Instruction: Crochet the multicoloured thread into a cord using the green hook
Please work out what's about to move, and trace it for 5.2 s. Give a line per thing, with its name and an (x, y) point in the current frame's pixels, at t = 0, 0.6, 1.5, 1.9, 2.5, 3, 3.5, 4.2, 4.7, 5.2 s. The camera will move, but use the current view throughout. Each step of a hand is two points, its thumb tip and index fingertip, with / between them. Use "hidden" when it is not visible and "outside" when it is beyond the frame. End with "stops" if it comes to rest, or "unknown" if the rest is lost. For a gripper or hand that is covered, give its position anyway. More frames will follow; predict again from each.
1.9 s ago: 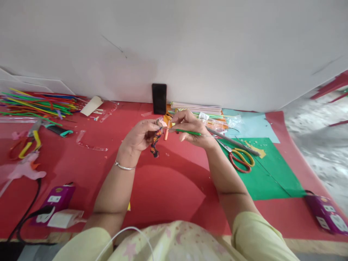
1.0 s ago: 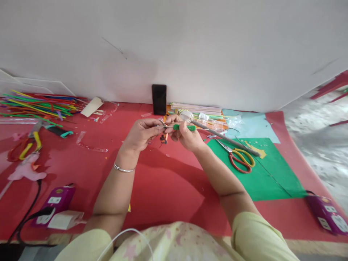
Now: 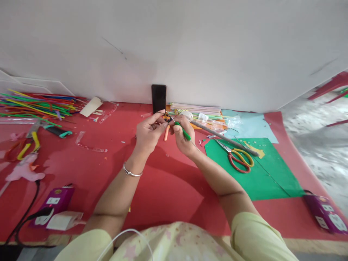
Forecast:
green crochet hook: (183, 130) (182, 126) (191, 128) (183, 135) (183, 138) (182, 127) (181, 130) (181, 130) (179, 124) (179, 126)
multicoloured crocheted cord: (167, 120) (170, 135) (172, 144) (166, 126) (162, 130) (161, 139) (165, 133) (166, 133) (167, 125) (163, 132)
left hand: (170, 123)/(167, 112) (171, 133)/(172, 124) (169, 143)/(173, 138) (167, 128)/(164, 120) (162, 133)/(163, 126) (166, 132)/(166, 125) (166, 129)/(165, 119) (166, 126)/(167, 116) (166, 121)/(162, 110) (163, 124)/(164, 115)
right hand: (175, 127)/(169, 127) (178, 110)/(176, 131) (178, 132)/(175, 142) (171, 131)/(167, 133) (170, 136)/(164, 135) (178, 120)/(168, 131) (175, 124)/(166, 130) (181, 124)/(169, 128) (180, 112)/(170, 126) (182, 109)/(169, 126)

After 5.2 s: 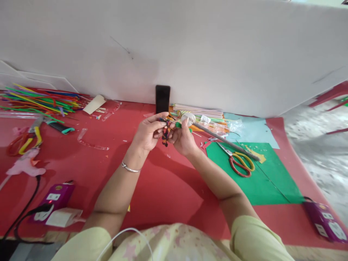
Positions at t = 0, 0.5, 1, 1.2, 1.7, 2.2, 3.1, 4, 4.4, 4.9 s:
green crochet hook: (182, 127) (183, 128) (186, 129) (187, 130) (189, 133) (190, 134) (183, 126) (188, 132) (190, 135) (185, 128)
multicoloured crocheted cord: (166, 133) (164, 133) (162, 136) (161, 136) (160, 137) (160, 138) (168, 125) (164, 133) (161, 132) (166, 133)
left hand: (167, 124)/(168, 115) (169, 124)/(166, 113) (167, 127)/(168, 119) (166, 127)/(167, 119) (166, 130)/(169, 122) (166, 130)/(170, 123) (170, 125)/(168, 111) (165, 126)/(168, 116) (164, 128)/(168, 117) (170, 126)/(169, 114)
right hand: (186, 110)/(172, 127) (189, 112)/(172, 128) (184, 128)/(170, 131) (182, 133)/(171, 131) (181, 136)/(173, 136) (181, 137)/(174, 137) (185, 110)/(173, 127) unknown

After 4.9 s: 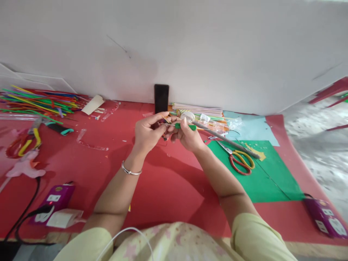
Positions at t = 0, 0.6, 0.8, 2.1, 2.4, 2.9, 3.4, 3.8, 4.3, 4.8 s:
green crochet hook: (184, 127) (192, 130) (194, 137) (193, 130) (193, 130) (193, 132) (209, 137) (226, 144) (223, 149) (222, 150)
multicoloured crocheted cord: (166, 132) (169, 126) (173, 142) (170, 133) (171, 134) (172, 135) (185, 137) (203, 142) (207, 146) (204, 146)
left hand: (170, 125)/(168, 113) (166, 123)/(164, 114) (167, 125)/(165, 118) (167, 126)/(166, 115) (169, 126)/(167, 114) (169, 126)/(167, 115) (185, 130)/(182, 118) (207, 135)/(204, 124) (210, 142)/(210, 134) (207, 142)/(206, 135)
right hand: (184, 118)/(170, 129) (183, 121)/(167, 132) (185, 126)/(167, 136) (184, 119)/(171, 132) (187, 119)/(173, 132) (182, 122)/(171, 133) (200, 127)/(186, 135) (222, 132)/(207, 139) (221, 141)/(211, 147) (220, 141)/(210, 146)

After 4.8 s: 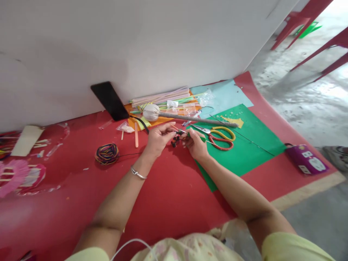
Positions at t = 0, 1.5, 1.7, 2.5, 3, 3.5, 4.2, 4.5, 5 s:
green crochet hook: (195, 136) (194, 134) (193, 134) (192, 132) (191, 127) (191, 130) (187, 144) (194, 129) (190, 134)
multicoloured crocheted cord: (176, 138) (177, 137) (173, 142) (178, 145) (177, 140) (168, 127) (164, 129) (169, 140) (167, 134)
left hand: (177, 133)/(176, 124) (177, 134)/(175, 120) (178, 134)/(177, 123) (176, 140)/(178, 129) (173, 138)/(174, 129) (170, 129)/(167, 120) (164, 132)/(164, 123) (165, 136)/(167, 129) (166, 130)/(165, 119)
right hand: (189, 127)/(183, 135) (191, 122)/(182, 132) (193, 118)/(183, 133) (184, 117)/(183, 139) (178, 122)/(182, 136) (177, 126)/(175, 133) (170, 139)/(167, 134) (177, 127)/(175, 138) (177, 131)/(169, 134)

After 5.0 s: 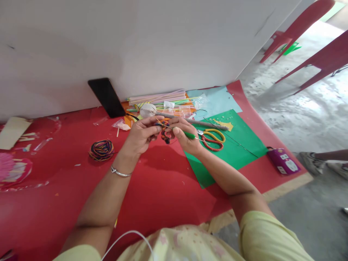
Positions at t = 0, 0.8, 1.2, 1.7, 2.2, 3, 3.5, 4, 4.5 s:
green crochet hook: (185, 133) (184, 131) (184, 127) (181, 125) (183, 123) (175, 118) (173, 117) (176, 119) (177, 120)
multicoloured crocheted cord: (164, 133) (163, 130) (163, 133) (164, 139) (171, 140) (163, 133) (164, 135) stops
left hand: (163, 129)/(163, 119) (165, 130)/(163, 118) (165, 130)/(163, 118) (167, 129)/(165, 125) (168, 128)/(166, 130) (166, 122)/(159, 126) (166, 122)/(160, 128) (168, 124)/(161, 128) (168, 125)/(162, 129)
right hand: (174, 130)/(166, 133) (176, 125)/(165, 129) (178, 119)/(167, 126) (174, 114)/(171, 130) (169, 118)/(171, 131) (167, 127)/(166, 128) (167, 126)/(167, 128) (169, 128)/(167, 130) (169, 129)/(168, 132)

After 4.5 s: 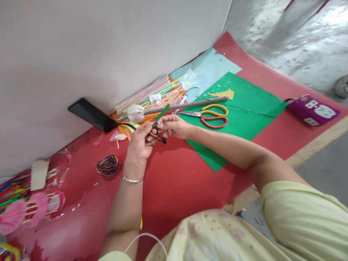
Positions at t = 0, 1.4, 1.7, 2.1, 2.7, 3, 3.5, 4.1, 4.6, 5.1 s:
green crochet hook: (163, 113) (166, 115) (168, 117) (169, 119) (170, 127) (168, 122) (166, 122) (168, 122) (172, 124) (171, 124)
multicoloured crocheted cord: (158, 134) (158, 135) (159, 134) (158, 132) (153, 126) (151, 132) (152, 136) (149, 140) (147, 143) (149, 144)
left hand: (156, 122)/(152, 128) (157, 123)/(153, 127) (157, 123)/(155, 126) (155, 124)/(153, 122) (150, 124)/(146, 118) (147, 130)/(148, 121) (148, 129)/(146, 121) (145, 133)/(145, 123) (144, 135)/(146, 126) (145, 136)/(147, 127)
right hand: (156, 127)/(159, 128) (154, 127)/(159, 129) (153, 129)/(158, 130) (155, 115)/(160, 127) (156, 120)/(158, 131) (160, 120)/(159, 132) (157, 119)/(157, 133) (161, 130)/(156, 129) (162, 134)/(157, 131) (158, 130)/(162, 136)

